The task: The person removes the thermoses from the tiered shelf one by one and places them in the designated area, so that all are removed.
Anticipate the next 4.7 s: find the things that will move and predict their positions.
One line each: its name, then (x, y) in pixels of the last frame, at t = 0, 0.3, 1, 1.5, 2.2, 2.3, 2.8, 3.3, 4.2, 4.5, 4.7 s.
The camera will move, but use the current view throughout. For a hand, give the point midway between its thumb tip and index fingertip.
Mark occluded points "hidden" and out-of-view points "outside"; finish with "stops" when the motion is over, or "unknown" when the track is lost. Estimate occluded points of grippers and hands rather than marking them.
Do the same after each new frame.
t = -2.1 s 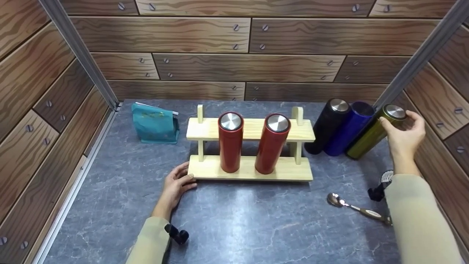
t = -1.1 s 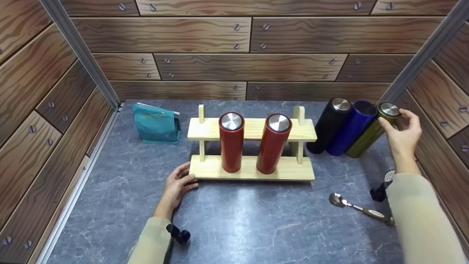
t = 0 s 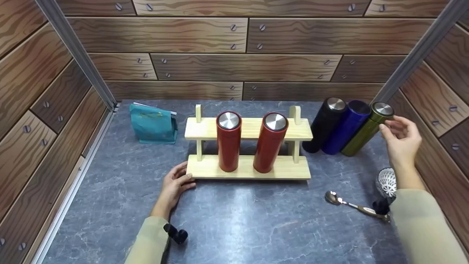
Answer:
red thermos with silver lid: (270, 144) (270, 144) (270, 144) (270, 144) (270, 144) (270, 144) (270, 144) (270, 143) (283, 145) (294, 148) (301, 150)
right hand: (389, 126) (383, 125) (363, 124) (343, 127) (313, 130) (310, 129) (291, 128) (282, 128) (299, 134) (311, 135) (318, 138)

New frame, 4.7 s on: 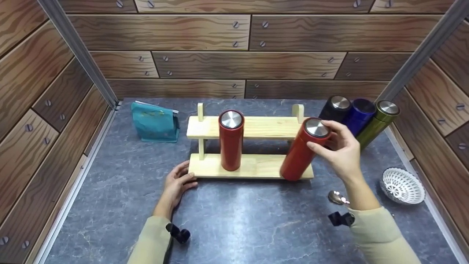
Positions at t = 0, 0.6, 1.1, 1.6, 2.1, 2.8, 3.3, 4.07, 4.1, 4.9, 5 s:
red thermos with silver lid: (304, 150) (323, 153) (339, 154) (344, 151) (338, 150) stops
right hand: (321, 137) (342, 142) (358, 143) (363, 140) (354, 139) (351, 139) (356, 140) (366, 149) (366, 149) (357, 153) (354, 153)

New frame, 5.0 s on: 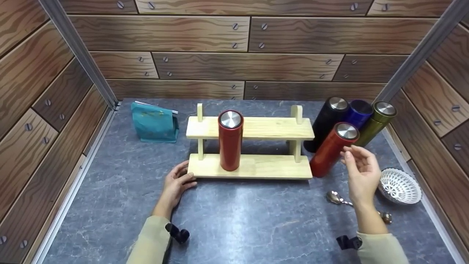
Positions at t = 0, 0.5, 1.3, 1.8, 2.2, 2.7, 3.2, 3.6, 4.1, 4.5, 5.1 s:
red thermos with silver lid: (230, 142) (230, 142) (230, 142) (230, 142) (230, 142) (230, 142) (230, 142) (230, 141) (231, 142) (237, 144) (252, 151)
right hand: (352, 153) (331, 150) (295, 141) (275, 142) (262, 140) (251, 133) (243, 129) (239, 129) (239, 130) (248, 135) (265, 144)

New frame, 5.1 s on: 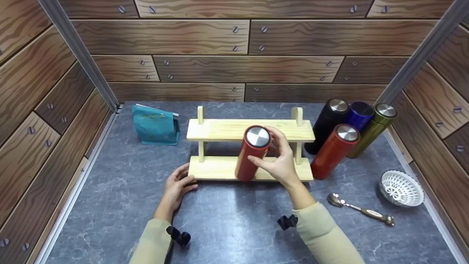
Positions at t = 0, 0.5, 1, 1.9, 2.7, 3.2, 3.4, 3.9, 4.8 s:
red thermos with silver lid: (252, 153) (270, 156) (285, 163) (325, 170) (360, 169) (363, 161) (362, 158) (360, 154) (359, 153)
right hand: (265, 146) (282, 148) (298, 153) (342, 161) (378, 161) (381, 153) (380, 149) (377, 143) (375, 147)

